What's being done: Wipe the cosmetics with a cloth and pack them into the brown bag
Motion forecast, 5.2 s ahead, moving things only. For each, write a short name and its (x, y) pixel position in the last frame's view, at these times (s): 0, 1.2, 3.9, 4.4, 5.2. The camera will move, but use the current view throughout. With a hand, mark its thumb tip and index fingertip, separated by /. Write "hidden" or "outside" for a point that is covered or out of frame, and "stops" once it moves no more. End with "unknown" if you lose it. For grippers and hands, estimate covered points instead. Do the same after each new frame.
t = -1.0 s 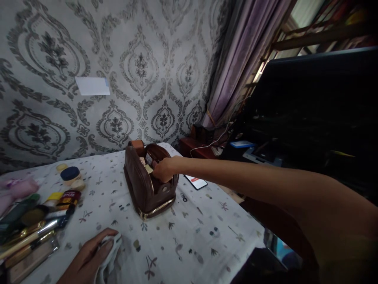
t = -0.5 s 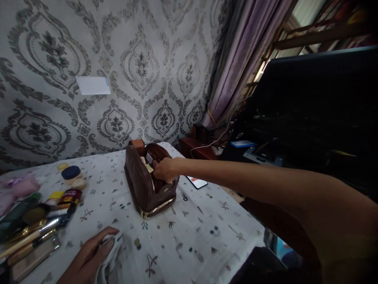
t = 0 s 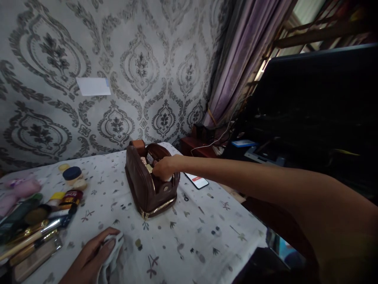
white wiping cloth: (112, 256) (113, 257) (55, 229) (61, 228) (45, 249)
red jar with amber lid: (71, 200) (71, 200) (71, 200) (71, 200) (64, 195)
left hand: (113, 239)/(117, 232) (112, 239)/(118, 234) (56, 219)/(64, 233) (64, 219)/(70, 233) (43, 238)/(52, 247)

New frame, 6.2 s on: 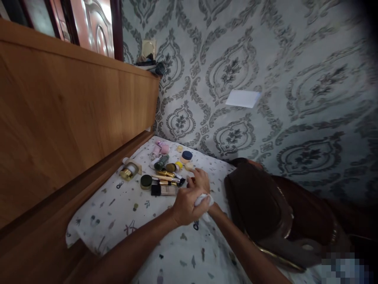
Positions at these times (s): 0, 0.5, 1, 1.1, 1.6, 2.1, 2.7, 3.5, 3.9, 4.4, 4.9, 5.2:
white wiping cloth: (204, 200) (225, 240) (187, 193) (171, 168) (206, 207) (223, 222) (219, 222) (204, 212) (202, 203) (201, 203) (204, 214) (210, 223)
frosted jar with gold lid: (129, 170) (125, 171) (174, 168) (189, 181) (214, 213) (228, 213) (224, 217) (215, 218) (213, 210) (215, 215) (227, 215) (295, 227)
left hand: (210, 198)/(212, 204) (233, 240)/(236, 242) (188, 180)/(189, 184) (173, 160)/(176, 167) (220, 190)/(217, 197) (227, 225)/(226, 204) (226, 207)/(225, 199) (211, 197)/(215, 200) (207, 198)/(202, 190) (208, 199)/(205, 194) (210, 208)/(200, 195) (221, 223)/(210, 213)
right hand: (187, 176)/(185, 172) (127, 174)/(120, 169) (173, 172)/(178, 165) (182, 187)/(189, 174) (204, 218)/(210, 200) (235, 214)/(224, 206) (238, 213)/(223, 209) (227, 215)/(218, 210) (224, 210)/(217, 208) (228, 214)/(215, 210) (222, 221)/(236, 212) (299, 242)/(312, 224)

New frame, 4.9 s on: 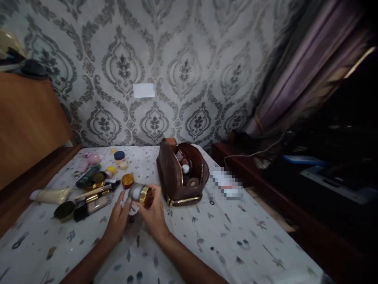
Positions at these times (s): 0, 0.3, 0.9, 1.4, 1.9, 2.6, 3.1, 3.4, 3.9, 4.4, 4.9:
white wiping cloth: (129, 204) (134, 209) (195, 206) (192, 205) hidden hidden hidden hidden hidden (172, 178) (164, 205)
frosted jar with gold lid: (141, 194) (162, 180) (201, 150) (185, 147) (183, 148) (183, 166) (183, 170) (184, 172) (184, 175) stops
small bottle with white cap: (185, 168) (185, 168) (185, 168) (185, 168) hidden hidden hidden hidden hidden (192, 175) (198, 167)
left hand: (129, 196)/(128, 188) (139, 204)/(137, 199) (188, 206)/(197, 202) (184, 202)/(195, 195) (188, 171)/(191, 171) (196, 188)/(196, 189) (198, 189)/(195, 188) (189, 188)/(196, 187) (187, 179)/(197, 182) (174, 177)/(181, 173) (161, 204)/(166, 199)
right hand: (134, 203)/(147, 187) (159, 190)/(173, 171) (201, 153)/(207, 145) (184, 152)/(186, 141) (182, 154)/(182, 146) (188, 171)/(180, 163) (187, 173)/(185, 173) (184, 173)/(183, 176) (189, 162)/(183, 164) (199, 174)/(191, 175) (198, 166)/(199, 170)

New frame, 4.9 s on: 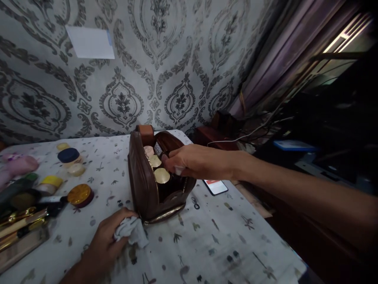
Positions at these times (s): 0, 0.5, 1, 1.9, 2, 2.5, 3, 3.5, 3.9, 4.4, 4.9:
white wiping cloth: (131, 231) (132, 234) (132, 234) (133, 235) (132, 235) (132, 233) (131, 233) (129, 236) (126, 234) (59, 239) (48, 233)
left hand: (126, 231)/(135, 220) (132, 235)/(141, 226) (126, 238)/(140, 222) (128, 238)/(140, 225) (127, 238)/(140, 226) (128, 236)/(138, 225) (130, 233)/(137, 226) (129, 235)/(135, 228) (118, 240)/(134, 221) (58, 243)/(67, 235) (43, 241)/(55, 220)
right hand: (178, 171)/(179, 177) (181, 170)/(171, 170) (179, 165)/(172, 169) (179, 170)/(167, 173) (178, 165)/(168, 170) (177, 163)/(170, 169) (182, 195)/(180, 199) (242, 146)/(243, 118) unknown

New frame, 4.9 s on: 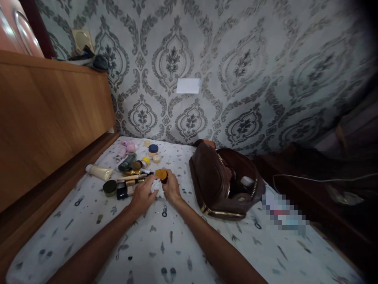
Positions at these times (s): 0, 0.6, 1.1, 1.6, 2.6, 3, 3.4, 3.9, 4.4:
white wiping cloth: (157, 186) (150, 179) (162, 185) (146, 179) (153, 182) (154, 184) (155, 183) (159, 184) (164, 187)
red jar with amber lid: (161, 176) (160, 187) (167, 181) (159, 183) (165, 183) (166, 182) (164, 187) (165, 182) (168, 179)
left hand: (155, 189)/(160, 181) (152, 176)/(152, 173) (164, 188)/(162, 176) (150, 175)/(151, 172) (154, 188)/(157, 174) (156, 191)/(157, 175) (154, 179)/(155, 174) (164, 190)/(163, 175) (163, 192)/(173, 188)
right hand: (160, 180)/(161, 173) (152, 196)/(158, 182) (161, 188)/(166, 179) (164, 186)/(162, 178) (169, 179)/(165, 178) (171, 177)/(165, 177) (168, 180)/(161, 179) (165, 182)/(162, 180) (171, 178)/(168, 176)

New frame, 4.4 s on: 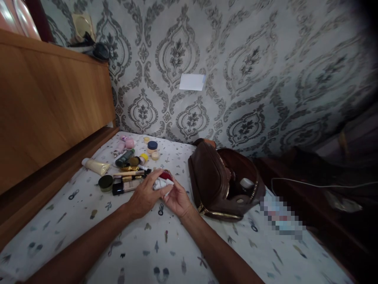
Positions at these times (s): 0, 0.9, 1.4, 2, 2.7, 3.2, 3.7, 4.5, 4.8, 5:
white wiping cloth: (161, 184) (157, 179) (157, 185) (156, 181) (173, 199) (189, 215) hidden hidden hidden hidden
red jar with amber lid: (166, 177) (166, 177) (167, 174) (165, 175) (158, 194) (218, 195) (260, 169) (240, 193) (234, 197) (234, 199)
left hand: (160, 189)/(170, 186) (162, 186)/(159, 172) (163, 187)/(161, 186) (159, 183)/(160, 181) (154, 178)/(153, 180) (192, 216)/(194, 207) (231, 225)/(243, 221) (235, 231)/(243, 226) (230, 233)/(242, 228) (231, 232)/(239, 228)
right hand: (169, 176)/(166, 173) (169, 177)/(166, 173) (168, 177)/(170, 171) (165, 179)/(168, 170) (156, 208)/(153, 183) (215, 212)/(218, 181) (258, 176)/(259, 156) (247, 198)/(237, 192) (241, 197)/(234, 197) (244, 199)/(241, 205)

